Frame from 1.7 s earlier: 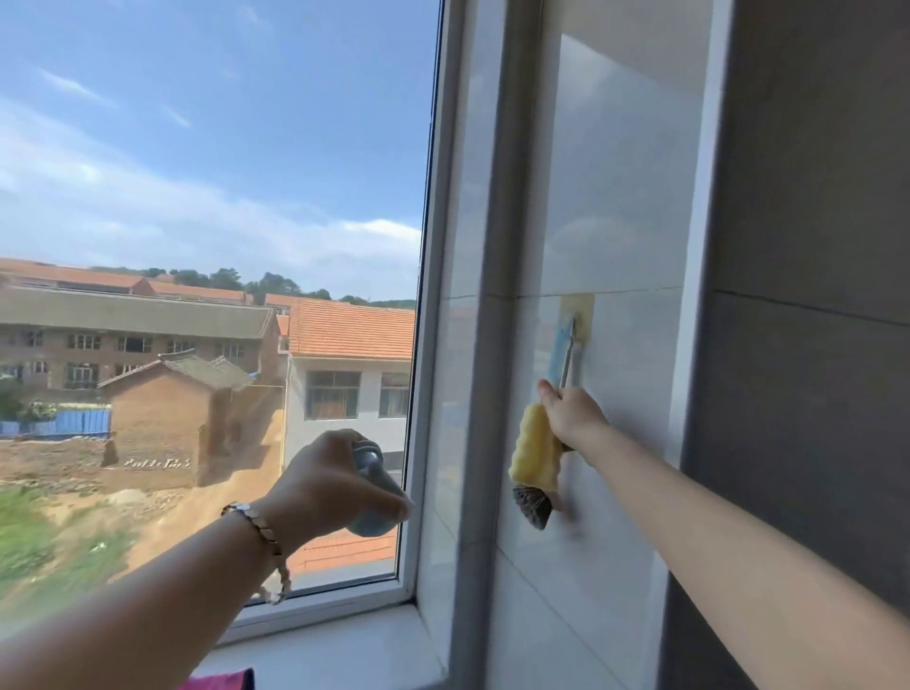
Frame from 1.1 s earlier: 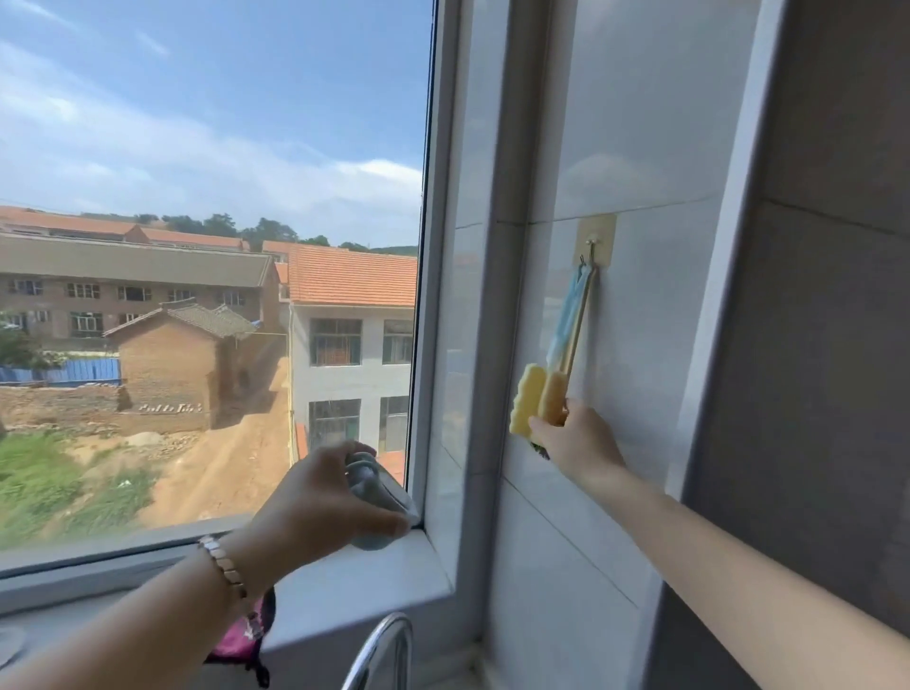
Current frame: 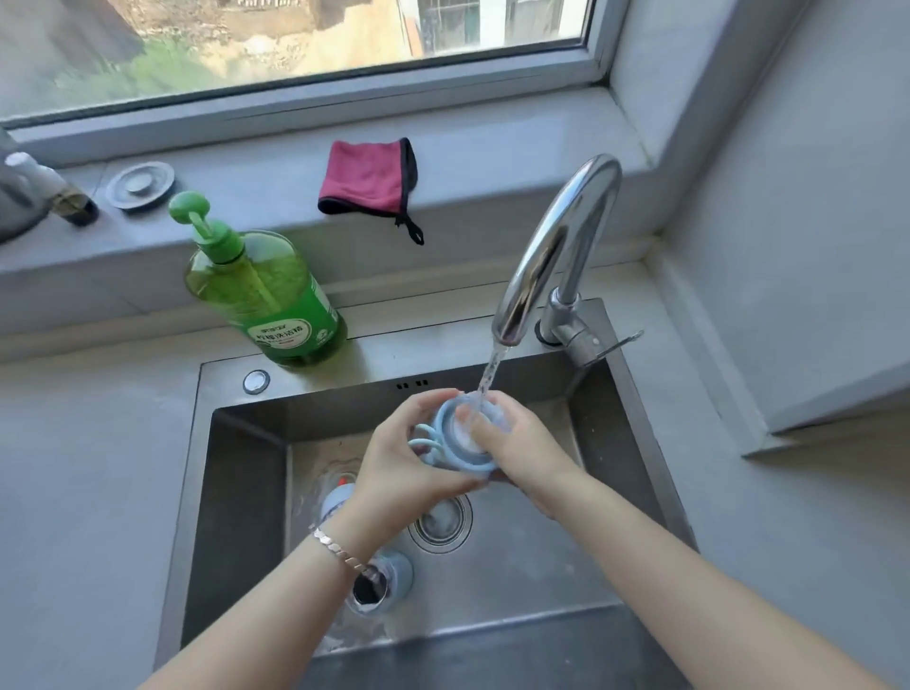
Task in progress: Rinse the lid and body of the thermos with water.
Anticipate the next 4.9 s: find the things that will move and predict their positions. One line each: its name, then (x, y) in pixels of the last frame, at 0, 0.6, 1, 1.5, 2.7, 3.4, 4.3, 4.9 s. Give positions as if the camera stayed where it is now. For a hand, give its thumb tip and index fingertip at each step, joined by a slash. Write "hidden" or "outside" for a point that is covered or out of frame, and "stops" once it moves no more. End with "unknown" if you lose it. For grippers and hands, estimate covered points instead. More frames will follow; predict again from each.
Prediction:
blue thermos lid with loop: (469, 431) (457, 506) (474, 454) (486, 448) (477, 432) (497, 436) (411, 510) (60, 619)
left hand: (490, 482)/(465, 401) (480, 487)/(461, 489) (485, 508)/(459, 412) (442, 502)/(420, 427) (428, 459)/(447, 441) (522, 478)/(491, 401) (420, 548)/(406, 464) (94, 642)/(29, 588)
right hand: (445, 409)/(451, 410) (536, 475)/(518, 485) (474, 516)/(485, 413) (467, 484)/(473, 409) (464, 467)/(476, 393) (567, 490)/(560, 432) (540, 511)/(526, 502) (361, 576)/(359, 569)

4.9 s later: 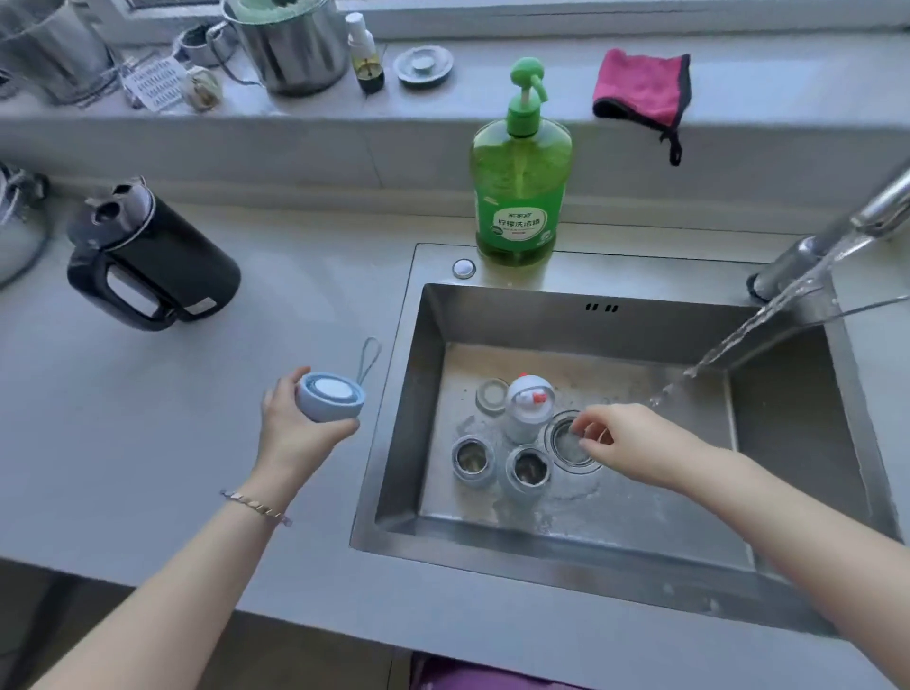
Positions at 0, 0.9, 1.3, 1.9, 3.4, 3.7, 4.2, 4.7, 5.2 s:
blue thermos lid with loop: (330, 397) (336, 339) stops
blue patterned thermos body: (528, 469) (522, 471) (526, 479) (704, 402) (711, 388) (683, 380) (673, 375) (633, 366) (717, 381)
left hand: (356, 420)/(314, 367) (387, 403)/(377, 363) (437, 481)/(447, 465) (732, 446)/(719, 357) (728, 311)/(700, 293) (689, 306)/(681, 326) (679, 309)/(676, 312) (611, 385)/(613, 365) (720, 428)/(679, 358)
right hand: (579, 436)/(569, 434) (520, 462)/(547, 436) (519, 488)/(541, 447) (759, 390)/(740, 370) (701, 392)/(703, 336) (698, 358)/(676, 318) (740, 328)/(700, 347) (663, 362)/(685, 317) (770, 384)/(804, 330)

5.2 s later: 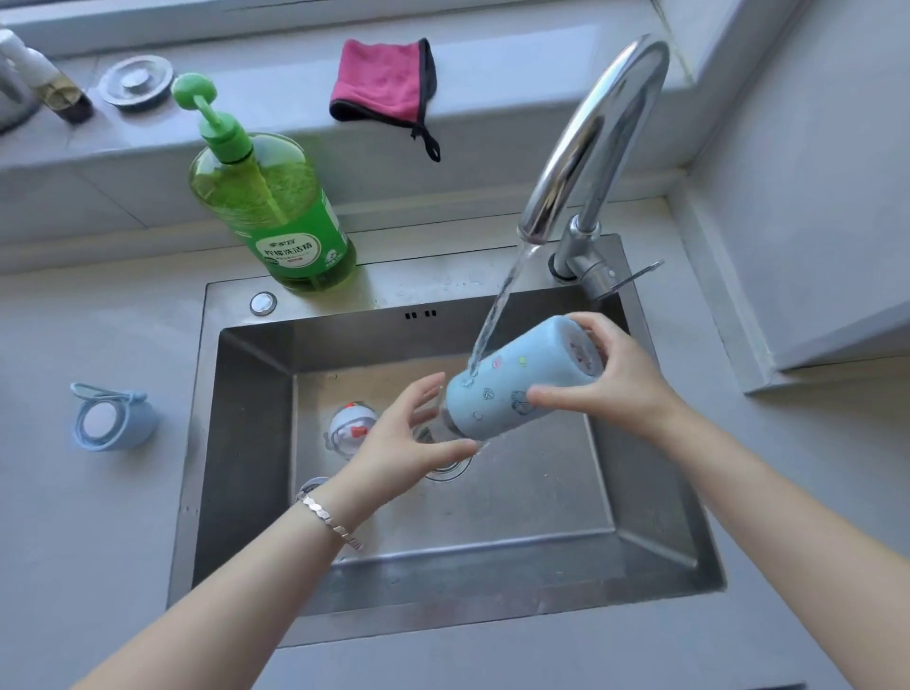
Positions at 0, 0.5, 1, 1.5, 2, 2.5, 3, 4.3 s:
blue patterned thermos body: (515, 380) (507, 400) (475, 400) (479, 403) (574, 464) (634, 484) (473, 406) (489, 415)
left hand: (489, 448)/(456, 375) (515, 435)/(492, 352) (418, 437)/(418, 412) (386, 468)/(391, 456) (400, 483)/(404, 471) (411, 488)/(417, 478) (369, 494)/(376, 484) (375, 486)/(382, 476)
right hand: (520, 395)/(547, 330) (498, 460)/(498, 357) (452, 423)/(475, 354) (453, 428)/(475, 364) (523, 480)/(539, 433) (583, 496)/(593, 445) (451, 433)/(471, 373) (456, 432)/(473, 361)

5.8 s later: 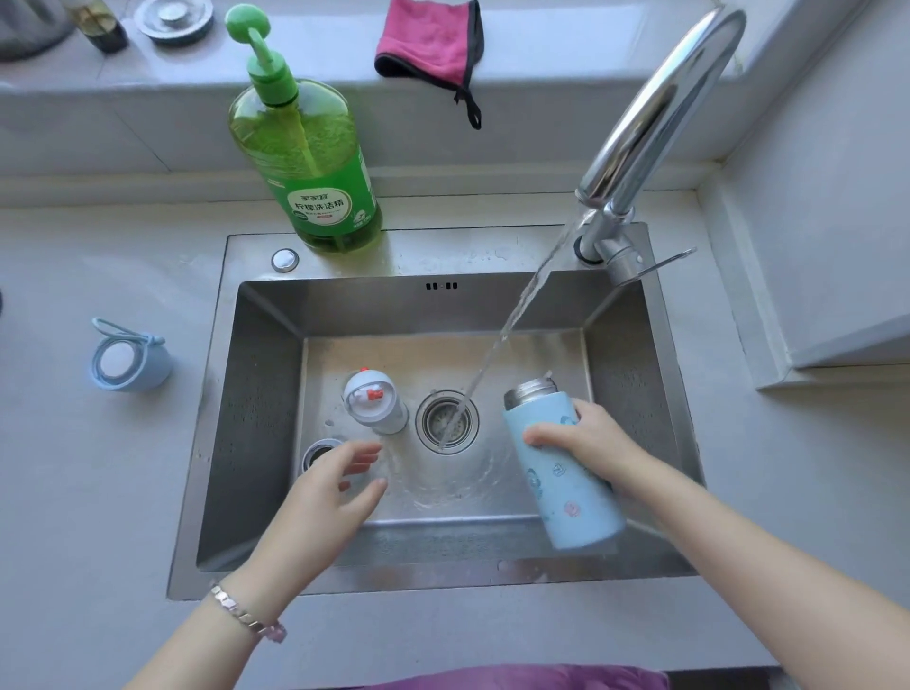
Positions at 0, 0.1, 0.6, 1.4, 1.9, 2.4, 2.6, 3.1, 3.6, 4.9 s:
blue patterned thermos body: (560, 467) (577, 460) (632, 475) (517, 381) (491, 372) (452, 409) (408, 424) (303, 499) (123, 510) (87, 426)
left hand: (382, 481)/(387, 450) (385, 480)/(390, 452) (410, 473)/(414, 451) (391, 450)/(397, 431) (424, 452)/(417, 402) (442, 457)/(423, 407) (382, 435)/(394, 383) (294, 592)/(275, 515) (109, 600)/(74, 493) (368, 416)/(346, 352)
right hand: (527, 442)/(531, 425) (530, 440)/(539, 439) (574, 471)/(591, 451) (487, 403)/(514, 339) (467, 380)/(496, 327) (518, 406)/(542, 372) (539, 451)/(538, 431) (439, 505)/(445, 519) (33, 554)/(88, 459) (458, 459)/(457, 444)

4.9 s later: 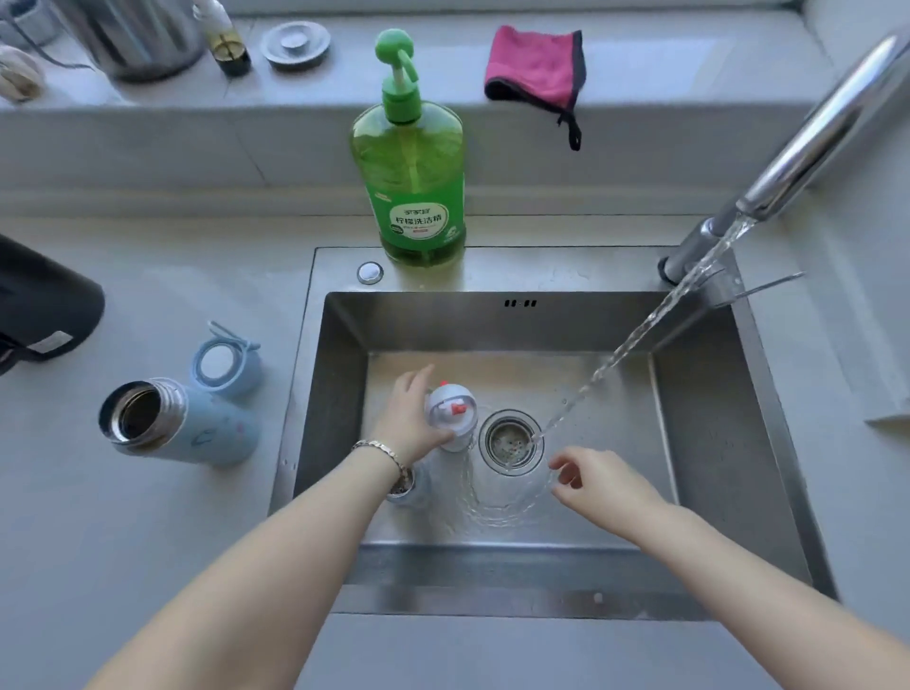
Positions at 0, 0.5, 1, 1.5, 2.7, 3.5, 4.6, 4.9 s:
white thermos lid with red loop: (451, 408) (455, 392) (604, 377) (612, 363) (562, 413) (602, 365) (619, 376) (587, 372)
left hand: (455, 429)/(432, 365) (486, 413)/(452, 369) (649, 419)/(628, 347) (660, 402)/(645, 324) (579, 349)/(597, 384) (580, 325)/(617, 347) (502, 416)/(517, 411) (496, 399)/(512, 390)
right hand: (551, 479)/(545, 463) (595, 469)/(582, 458) (599, 329)/(609, 342) (646, 308)/(611, 314) (599, 340)/(605, 334) (584, 407)/(624, 334) (647, 357)/(617, 382) (610, 353)/(589, 385)

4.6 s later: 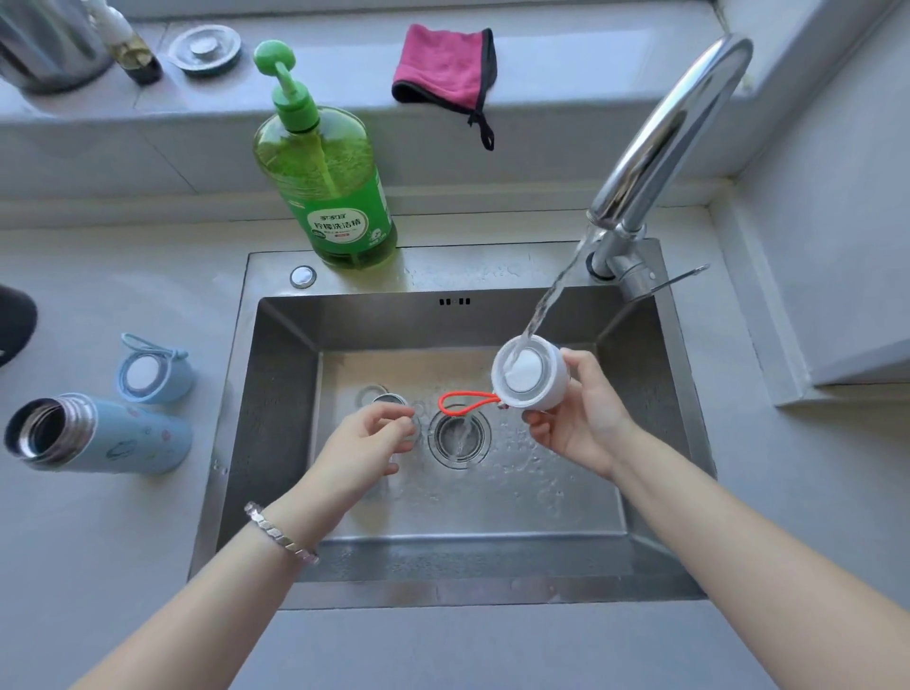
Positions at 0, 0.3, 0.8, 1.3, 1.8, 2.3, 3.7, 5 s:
white thermos lid with red loop: (529, 373) (495, 371) (484, 451) (147, 541) (86, 508) stops
white patterned thermos body: (343, 478) (343, 478) (343, 478) (343, 478) (343, 478) (340, 479) (553, 376) (531, 372)
left hand: (406, 417)/(419, 412) (392, 403)/(406, 393) (422, 502)/(401, 433) (167, 566)/(115, 514) (98, 527)/(46, 498) (343, 486)/(325, 439) (504, 334)/(507, 347) (497, 357)/(485, 363)
right hand: (548, 355)/(519, 380) (510, 353)/(486, 385) (453, 465)/(472, 408) (270, 505)/(278, 481) (342, 504)/(333, 497) (428, 496)/(418, 492) (583, 355)/(571, 344) (540, 420)/(551, 349)

